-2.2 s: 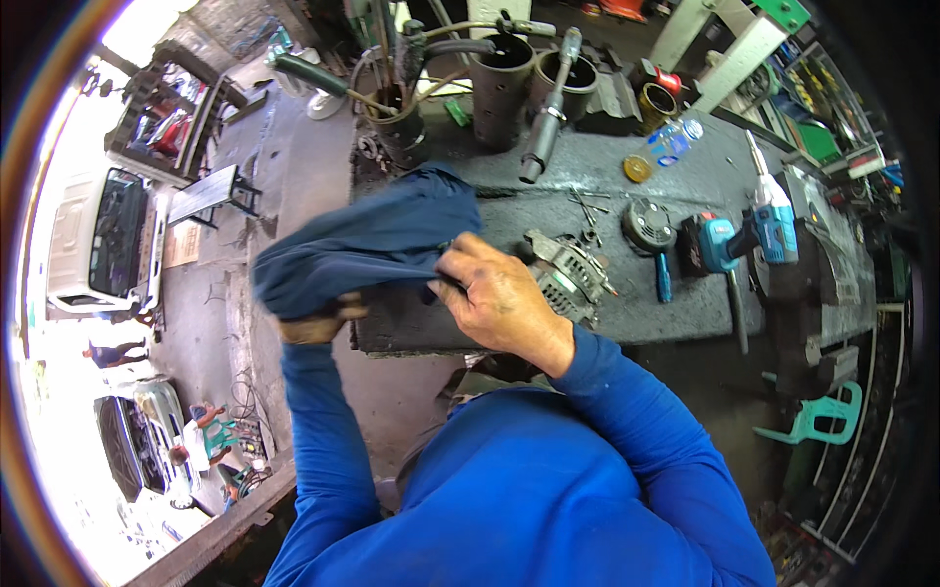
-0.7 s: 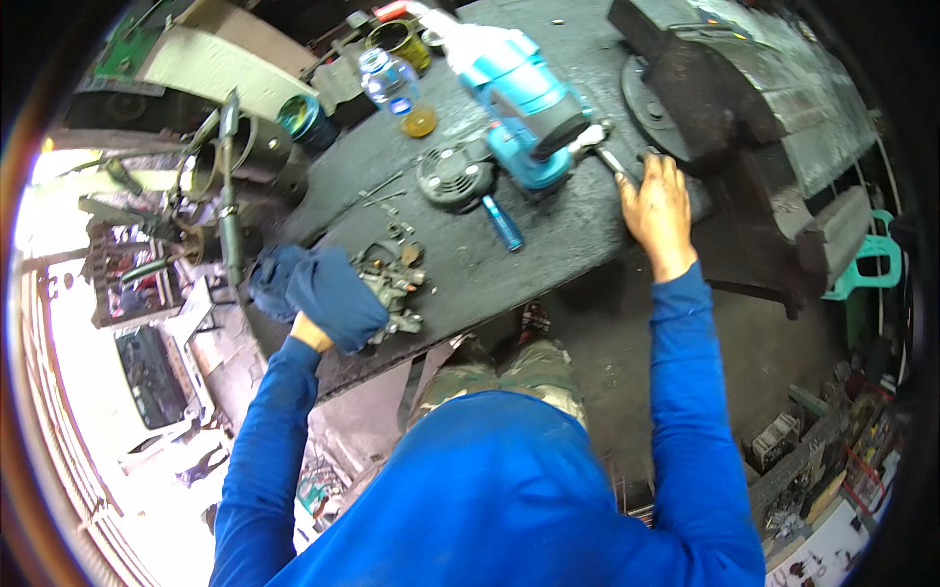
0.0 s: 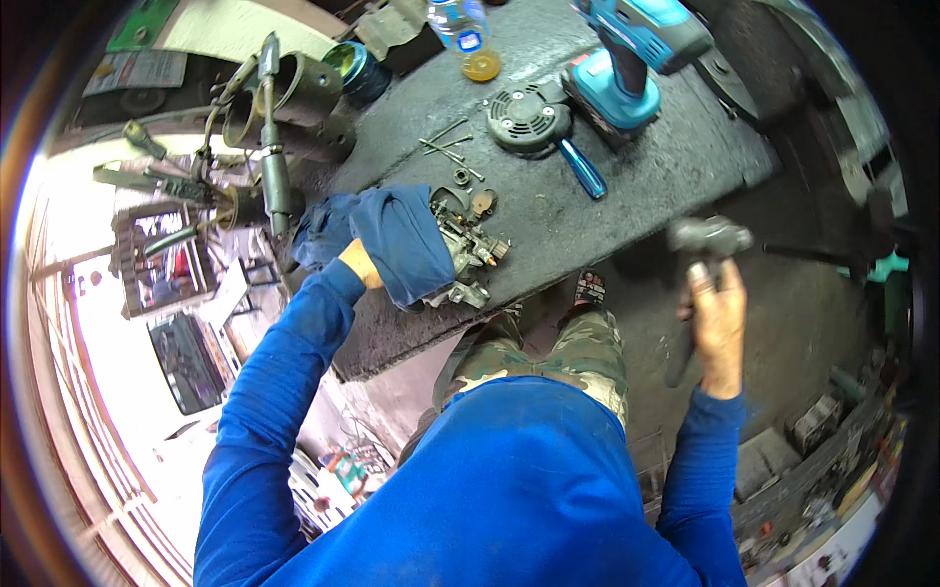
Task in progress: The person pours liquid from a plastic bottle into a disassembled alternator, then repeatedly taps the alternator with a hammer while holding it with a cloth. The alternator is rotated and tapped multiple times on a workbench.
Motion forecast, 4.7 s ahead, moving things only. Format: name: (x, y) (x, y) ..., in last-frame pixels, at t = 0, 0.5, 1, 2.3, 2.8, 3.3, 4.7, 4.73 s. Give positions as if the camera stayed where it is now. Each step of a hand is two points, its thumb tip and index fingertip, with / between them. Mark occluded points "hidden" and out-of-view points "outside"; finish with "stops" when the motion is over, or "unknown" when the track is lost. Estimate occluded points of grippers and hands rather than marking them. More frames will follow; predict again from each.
blue cloth: (382, 238) (394, 222) (398, 226) (381, 246) (390, 238) (392, 237) stops
ball-peen hammer: (705, 257) (578, 286) (586, 274) (523, 326) (498, 327) (494, 321) (482, 332) (493, 326)
metal alternator: (458, 252) (467, 264) (475, 265) (438, 291) (431, 294) (442, 298) (449, 308) (450, 301)
left hand: (409, 254)/(418, 228) (417, 264)/(431, 233) (425, 265)/(440, 230) (412, 297)/(422, 262) (419, 288)/(430, 256) (419, 283)/(428, 246) (424, 293)/(433, 269) (423, 294)/(433, 271)
right hand: (690, 261)/(688, 256) (558, 277)/(569, 269) (577, 277)/(582, 269) (537, 336)/(547, 334) (531, 331)/(543, 321) (541, 314)/(546, 303) (542, 310)/(554, 302) (546, 311)/(558, 303)

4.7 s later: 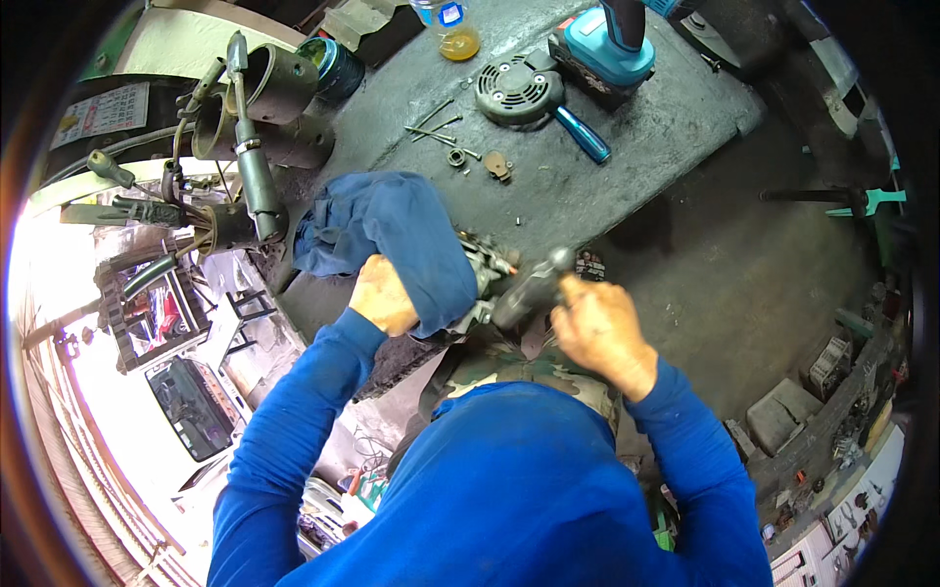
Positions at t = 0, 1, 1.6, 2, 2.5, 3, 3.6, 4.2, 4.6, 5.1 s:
blue cloth: (394, 235) (401, 222) (406, 217) (406, 219) (407, 219) (410, 219) (410, 215) (419, 211) (418, 212) (402, 217)
ball-peen hammer: (538, 295) (650, 209) (612, 229) (635, 209) (686, 196) (534, 306) (701, 188) (575, 269) (584, 269) (542, 280)
metal alternator: (479, 277) (488, 265) (489, 262) (495, 264) (497, 266) (494, 274) (504, 267) (509, 262) (510, 261) (487, 270)
left hand: (431, 286)/(437, 260) (427, 273)/(436, 248) (429, 270)/(437, 245) (431, 271)/(438, 247) (419, 273)/(417, 261) (421, 271)/(417, 255) (425, 267)/(421, 249) (442, 263)/(443, 246) (439, 264)/(443, 240) (444, 271)/(449, 234)
right hand: (567, 282)/(577, 272) (606, 253)/(610, 249) (612, 248)/(612, 236) (628, 240)/(627, 230) (619, 246)/(621, 250) (580, 294)/(581, 277) (665, 226)/(659, 229) (600, 271)/(604, 256) (593, 293)/(601, 282) (519, 293)/(523, 302)

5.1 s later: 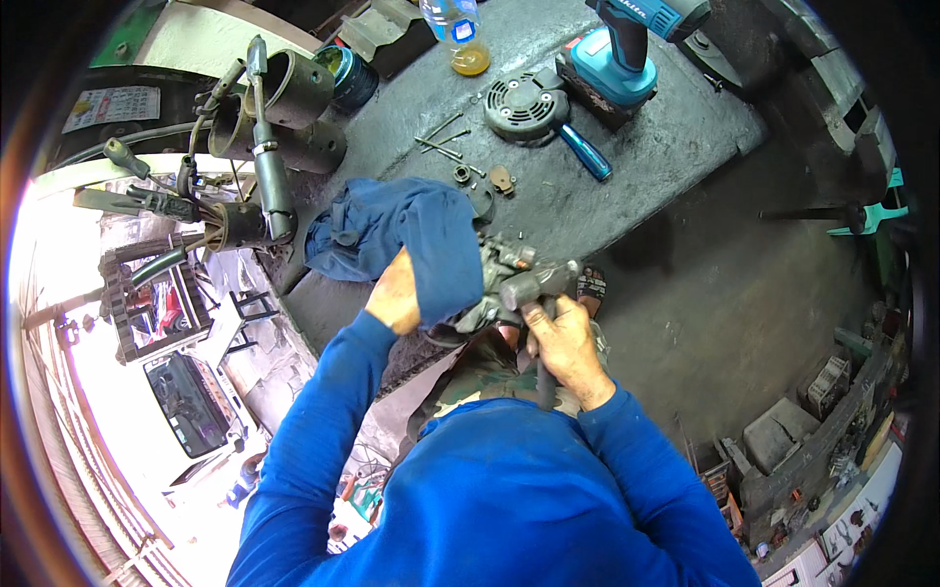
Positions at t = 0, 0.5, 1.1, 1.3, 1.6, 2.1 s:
blue cloth: (408, 230) (394, 248) (401, 245) (403, 245) (397, 244) (371, 275)
ball-peen hammer: (542, 298) (592, 272) (510, 321) (606, 262) (591, 266) (700, 116)
metal alternator: (489, 286) (468, 315) (481, 303) (480, 308) (478, 305) (432, 312)
left hand: (447, 286)/(453, 250) (427, 313)/(436, 271) (428, 303)/(428, 258) (420, 308)/(435, 271) (424, 305)/(436, 267) (399, 321)/(380, 297)
right hand: (519, 310)/(523, 319) (566, 289)/(570, 282) (552, 312)/(559, 292) (597, 282)/(601, 274) (588, 278)/(593, 258) (688, 121)/(695, 121)

